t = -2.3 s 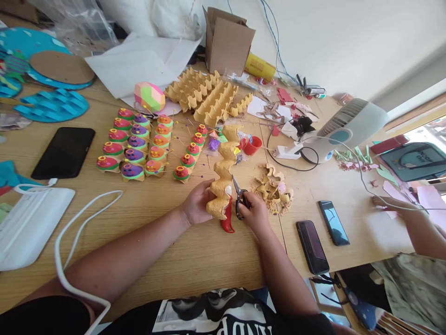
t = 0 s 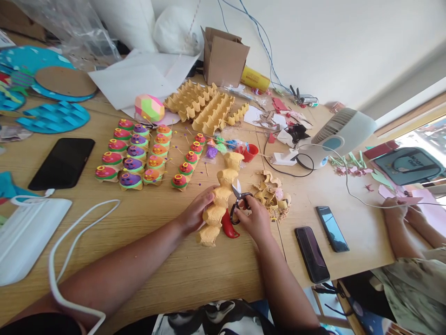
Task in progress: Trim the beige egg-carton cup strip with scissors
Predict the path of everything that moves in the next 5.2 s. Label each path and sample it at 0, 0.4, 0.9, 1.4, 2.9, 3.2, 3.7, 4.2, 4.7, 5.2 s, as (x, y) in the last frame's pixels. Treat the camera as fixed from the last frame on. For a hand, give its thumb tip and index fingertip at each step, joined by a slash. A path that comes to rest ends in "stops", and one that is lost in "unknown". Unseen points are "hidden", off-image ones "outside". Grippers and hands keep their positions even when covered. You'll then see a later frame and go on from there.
beige egg-carton cup strip: (221, 197) (221, 198) (222, 198) (222, 198) (219, 217) (217, 216) (200, 215) stops
left hand: (214, 192)/(224, 191) (216, 193)/(224, 191) (217, 195)/(223, 190) (217, 195)/(224, 190) (224, 204)/(231, 195) (222, 196)/(226, 194) (208, 183)/(214, 191) stops
right hand: (237, 208)/(240, 208) (238, 207)/(241, 210) (237, 206)/(239, 204) (238, 207)/(238, 203) (229, 213)/(235, 209) (230, 212)/(233, 209) (236, 207)/(241, 202) stops

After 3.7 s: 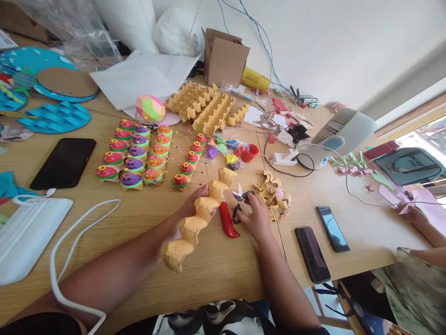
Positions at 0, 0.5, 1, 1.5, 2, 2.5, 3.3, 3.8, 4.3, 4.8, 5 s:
beige egg-carton cup strip: (201, 215) (199, 214) (198, 214) (199, 214) (194, 211) (194, 211) (198, 213) (225, 217) (223, 221) stops
black-handled scissors: (241, 199) (237, 200) (237, 201) (236, 201) (239, 200) (240, 199) (247, 198) (250, 196) (245, 198) stops
left hand: (209, 182)/(215, 191) (209, 182)/(218, 190) (209, 183)/(217, 190) (210, 182)/(217, 191) (211, 181)/(214, 188) (212, 182)/(212, 187) (216, 183)/(218, 188) (229, 199)/(225, 182) (118, 155)/(96, 139) (105, 156)/(62, 142) (105, 157)/(63, 140)

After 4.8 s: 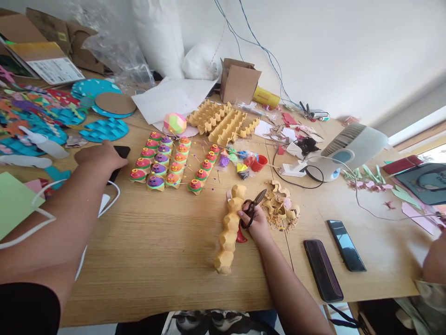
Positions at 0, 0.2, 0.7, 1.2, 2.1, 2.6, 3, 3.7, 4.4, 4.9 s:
beige egg-carton cup strip: (230, 227) (230, 228) (229, 229) (230, 229) (233, 218) (219, 217) (222, 218) (226, 217) stops
black-handled scissors: (252, 206) (251, 206) (251, 207) (252, 208) (263, 204) (251, 205) stops
left hand: (135, 162)/(105, 150) (136, 162)/(106, 148) (137, 160)/(113, 148) (208, 197)/(207, 190) (238, 206)/(241, 202) (224, 193)/(227, 205) (227, 192)/(230, 202) stops
right hand: (238, 212)/(245, 211) (237, 212)/(244, 211) (236, 212)/(244, 211) (237, 213)/(244, 213) (251, 206)/(253, 207) (246, 212)/(246, 210) (243, 213)/(250, 219) (242, 213)/(246, 213) (244, 212)/(249, 213) (247, 211)/(251, 217)

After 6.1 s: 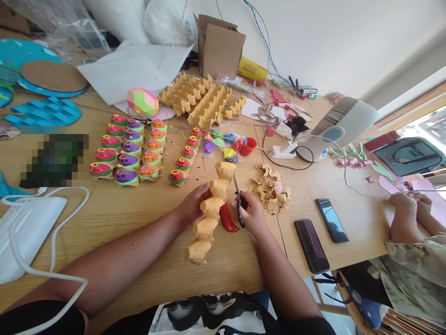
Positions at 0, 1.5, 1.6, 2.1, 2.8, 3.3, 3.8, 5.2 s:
beige egg-carton cup strip: (210, 209) (219, 210) (219, 211) (217, 210) (219, 210) (219, 211) (222, 210) (225, 212)
left hand: (212, 182)/(216, 187) (215, 187)/(219, 188) (216, 188)/(220, 187) (215, 186)/(219, 188) (214, 188)/(220, 188) (216, 188)/(220, 189) (216, 190)/(224, 189) (219, 195)/(227, 193)

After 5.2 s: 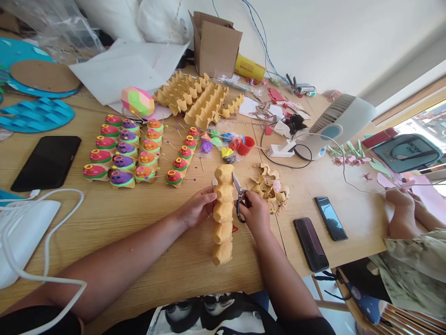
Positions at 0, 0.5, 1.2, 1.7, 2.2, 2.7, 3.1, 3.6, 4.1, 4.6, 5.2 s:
beige egg-carton cup strip: (223, 212) (216, 210) (187, 209) stops
left hand: (217, 195)/(225, 193) (210, 184)/(218, 187) (201, 172)/(204, 181) (204, 174)/(206, 183) stops
right hand: (235, 199)/(241, 204) (232, 199)/(238, 202) (232, 202)/(235, 195) (235, 201)/(235, 194) (234, 200)/(236, 196) (237, 198)/(239, 200) (240, 197)/(243, 205) (231, 202)/(236, 202) (236, 199)/(236, 194) stops

